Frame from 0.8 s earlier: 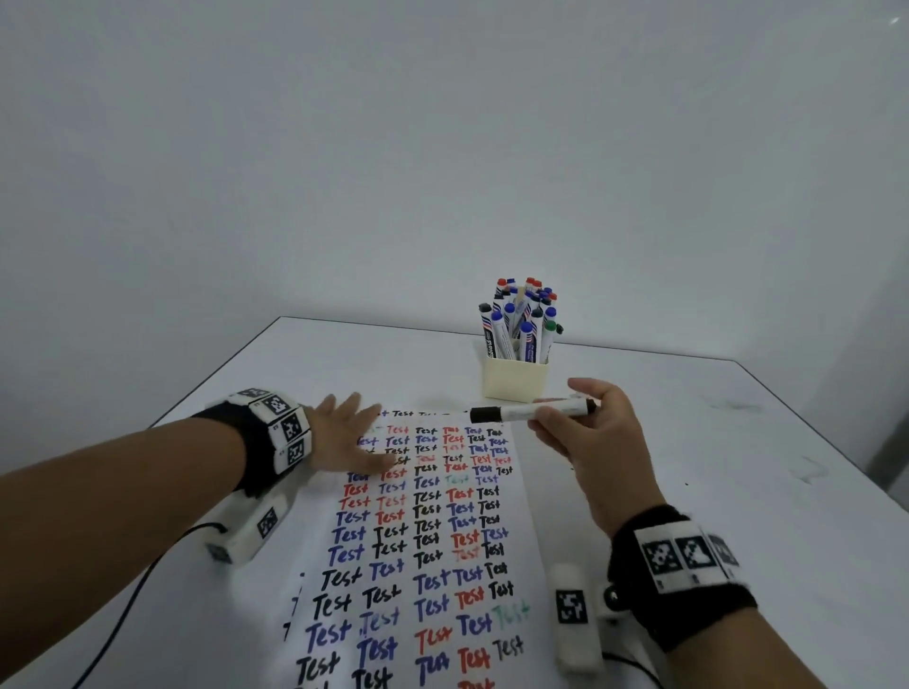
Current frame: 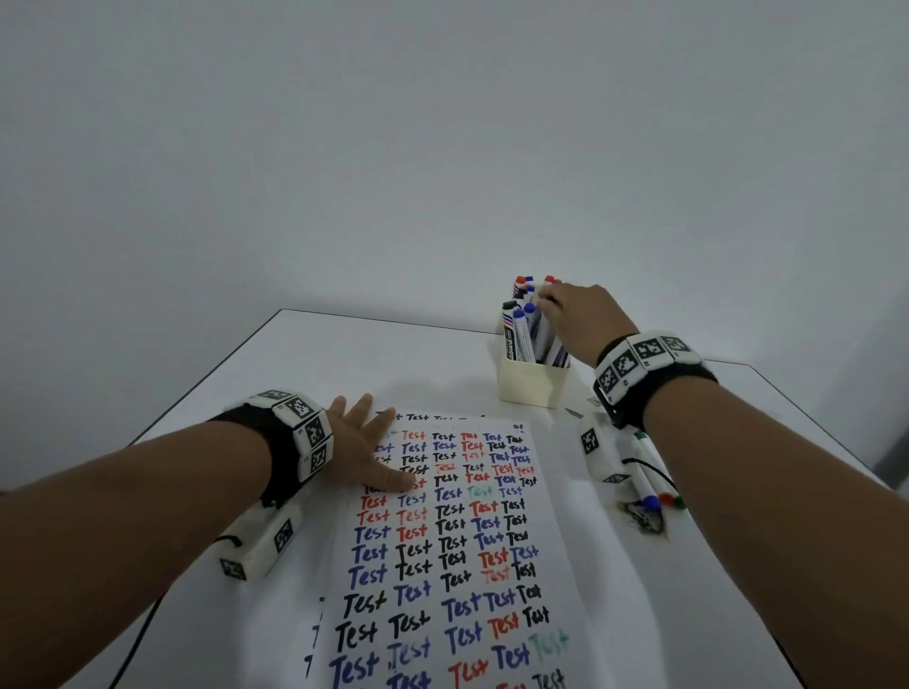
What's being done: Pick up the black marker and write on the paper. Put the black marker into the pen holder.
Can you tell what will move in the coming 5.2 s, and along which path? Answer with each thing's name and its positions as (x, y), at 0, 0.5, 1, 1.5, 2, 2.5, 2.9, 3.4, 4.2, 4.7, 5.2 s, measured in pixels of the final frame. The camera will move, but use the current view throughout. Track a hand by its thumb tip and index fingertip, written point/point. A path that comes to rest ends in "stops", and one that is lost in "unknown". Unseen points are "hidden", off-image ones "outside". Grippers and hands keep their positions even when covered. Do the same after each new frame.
bunch of blue, orange and green markers: (648, 486) (648, 486) (644, 466) (618, 459) (589, 444) (458, 369) (449, 366) (450, 362) (479, 359) (481, 375) (481, 375)
left hand: (417, 485)/(387, 409) (417, 487)/(388, 410) (418, 484)/(387, 407) (418, 483)/(387, 407) (414, 462)/(384, 407) (388, 476)/(351, 401) (378, 479)/(348, 401) (374, 479)/(348, 402) (374, 479)/(349, 402) (374, 464)/(351, 399) (392, 580)/(354, 454)
right hand: (543, 296)/(537, 315) (548, 316)/(555, 292) (609, 452)/(622, 441) (607, 482)/(610, 448) (586, 466)/(574, 419) (463, 388)/(451, 346) (448, 363)/(455, 348) (420, 390)/(441, 362) (412, 388)/(465, 390) (492, 498)/(496, 436) outside/(549, 532)

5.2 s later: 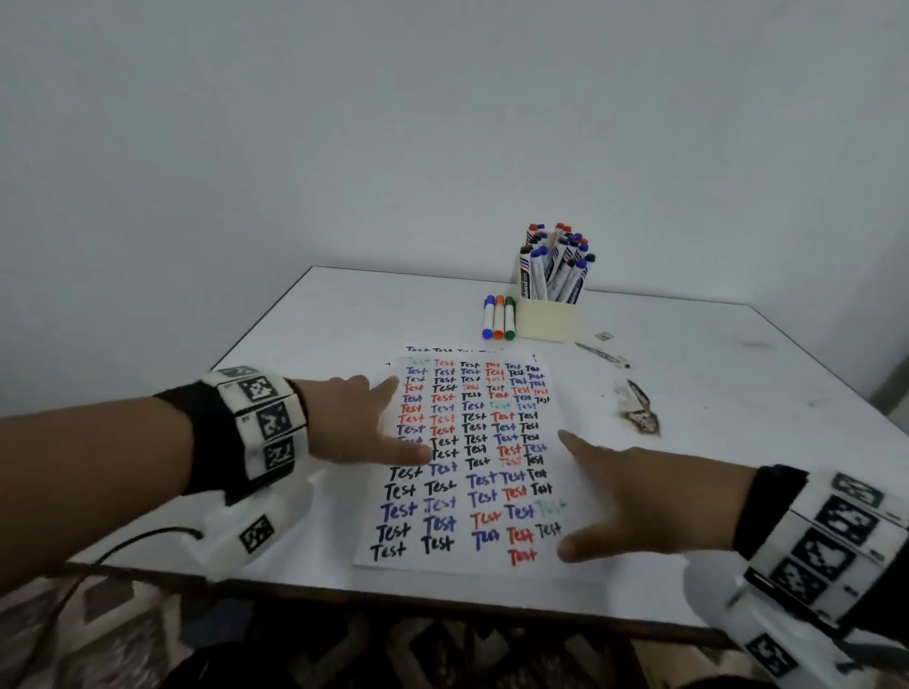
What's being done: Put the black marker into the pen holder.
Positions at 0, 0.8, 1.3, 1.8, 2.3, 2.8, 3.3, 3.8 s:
paper sheets covered with "Test" writing: (463, 445) (428, 433) (379, 395) (395, 352) (397, 349) (399, 343) (403, 334) (405, 327)
left hand: (438, 451)/(396, 374) (396, 549)/(371, 435) (338, 475)/(316, 405) (364, 406)/(334, 362) (356, 403)/(343, 341) (348, 394)/(345, 341) (349, 375)/(344, 340) (355, 362)/(347, 335)
right hand: (556, 552)/(561, 426) (504, 563)/(507, 429) (435, 480)/(448, 397) (430, 416)/(452, 359) (431, 407)/(449, 346) (434, 400)/(449, 347) (432, 390)/(438, 343) (436, 374)/(443, 344)

